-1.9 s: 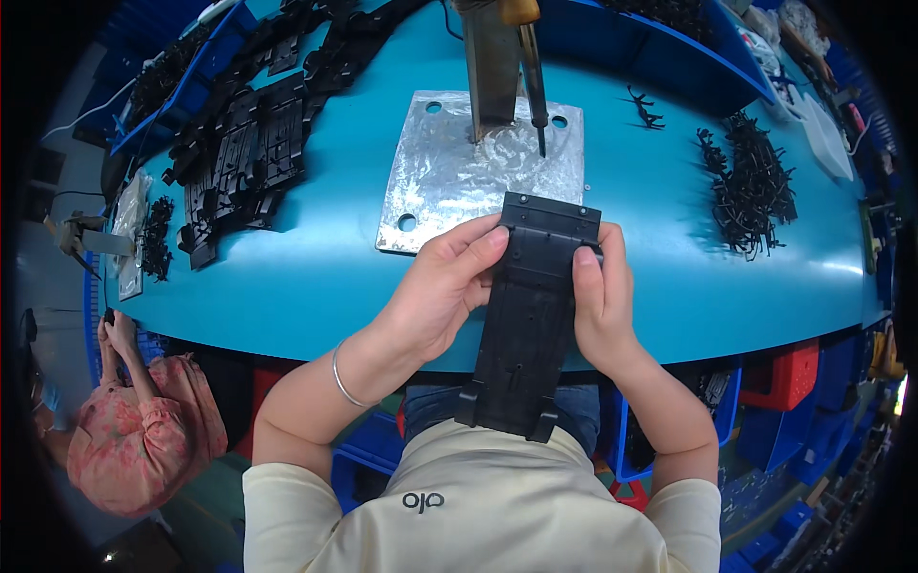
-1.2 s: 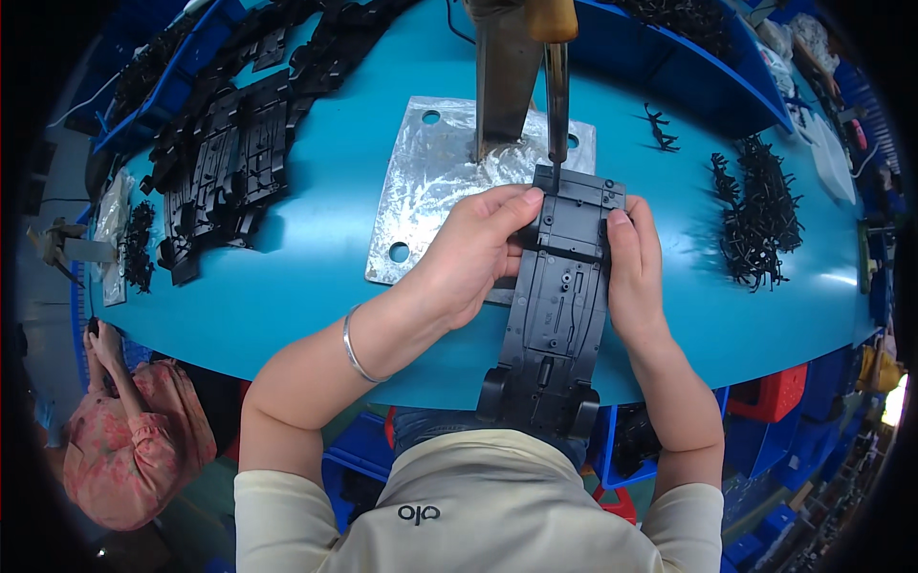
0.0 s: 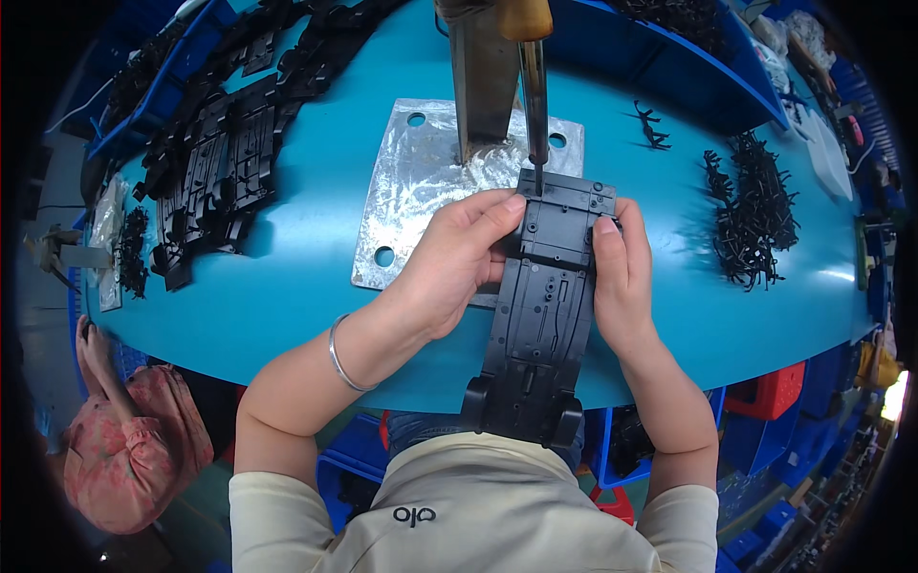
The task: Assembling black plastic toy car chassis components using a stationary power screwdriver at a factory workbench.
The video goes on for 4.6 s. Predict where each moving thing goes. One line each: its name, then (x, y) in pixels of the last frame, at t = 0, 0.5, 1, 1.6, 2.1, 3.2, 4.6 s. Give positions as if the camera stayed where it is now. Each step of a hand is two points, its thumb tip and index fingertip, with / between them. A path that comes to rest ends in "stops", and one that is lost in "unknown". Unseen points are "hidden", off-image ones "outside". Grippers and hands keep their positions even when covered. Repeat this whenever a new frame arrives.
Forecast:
black plastic toy car chassis: (542, 305) (545, 291) (553, 263) (546, 257) (548, 255) (508, 236) (507, 234)
right hand: (605, 217)/(587, 212) (601, 208)/(595, 212) (611, 167)/(595, 176) (610, 160)/(592, 168) (613, 160)/(594, 169) (606, 177)/(576, 165) (608, 171)/(576, 159)

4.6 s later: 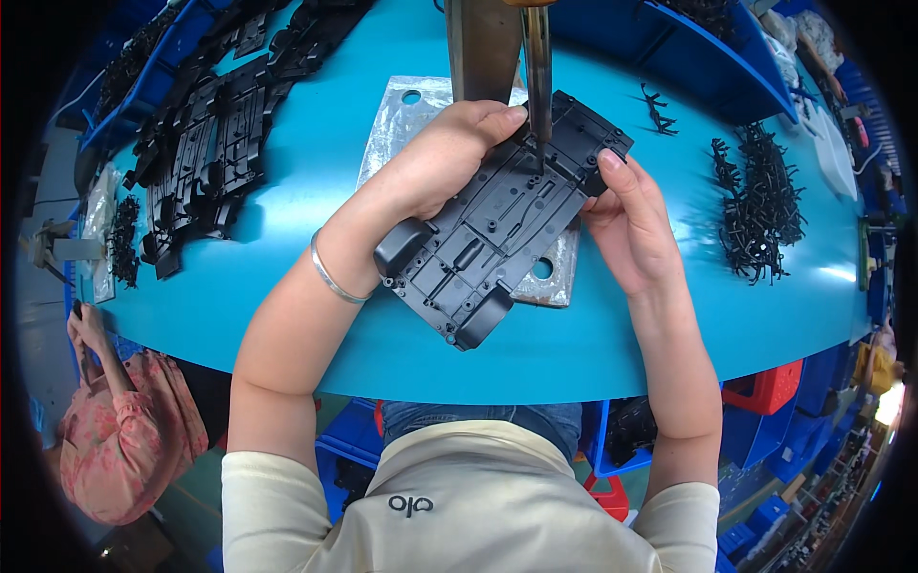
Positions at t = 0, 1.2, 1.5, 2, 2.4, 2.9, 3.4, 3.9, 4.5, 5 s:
black plastic toy car chassis: (503, 216) (490, 203) (487, 185) (489, 183) (491, 184) (488, 181) (499, 194) (540, 306) (543, 360) (538, 395)
left hand: (526, 120)/(539, 139) (499, 155)/(491, 167) (490, 137)/(453, 154) (492, 134)/(450, 153) (491, 131)/(449, 151) (489, 127)/(449, 148) (480, 150)/(453, 168) (519, 315)/(489, 304) (519, 370)/(516, 329) (532, 381)/(527, 331)
right hand: (612, 153)/(578, 140) (611, 164)/(580, 163) (605, 152)/(577, 161) (610, 156)/(576, 160) (610, 155)/(575, 160) (608, 151)/(572, 153) (602, 161)/(572, 174) (637, 281)/(607, 256) (646, 355)/(622, 303) (626, 395)/(622, 334)

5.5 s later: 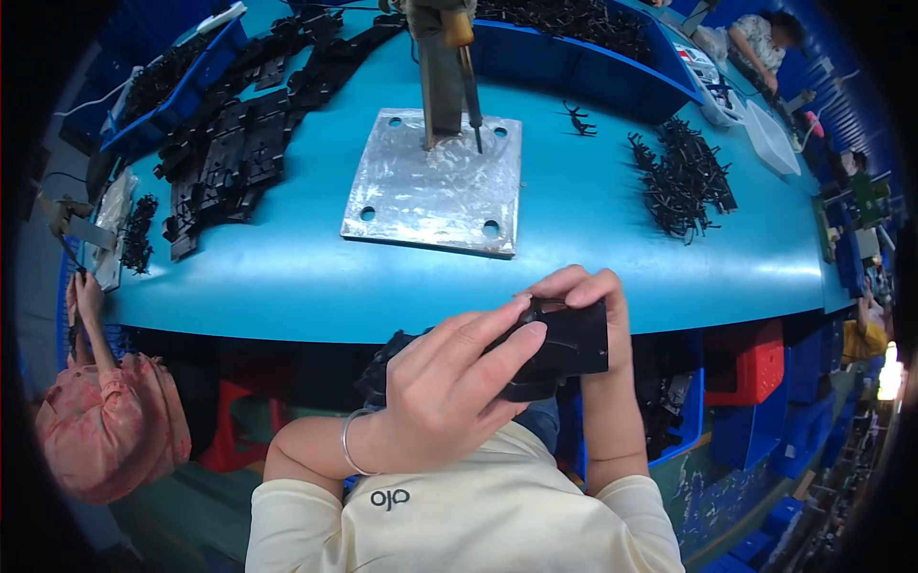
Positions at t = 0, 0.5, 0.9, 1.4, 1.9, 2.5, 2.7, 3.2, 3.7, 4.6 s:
black plastic toy car chassis: (524, 355) (535, 355) (526, 347) (502, 313) (464, 273) (456, 246) (456, 243) (452, 242) (450, 240) (518, 280)
left hand: (519, 388)/(534, 330) (536, 391)/(535, 327) (511, 329)/(498, 299) (490, 254)/(500, 232) (475, 193)/(488, 201) (472, 165)/(484, 175) (472, 163)/(485, 176) (471, 162)/(484, 175) (471, 160)/(482, 174) (515, 246)/(519, 207)
right hand: (572, 317)/(574, 304) (590, 315)/(583, 304) (602, 307)/(576, 289) (585, 270)/(562, 245) (540, 212)/(531, 198) (536, 182)/(527, 169) (536, 180)/(525, 166) (536, 179)/(523, 168) (535, 177)/(522, 166) (580, 250)/(568, 212)

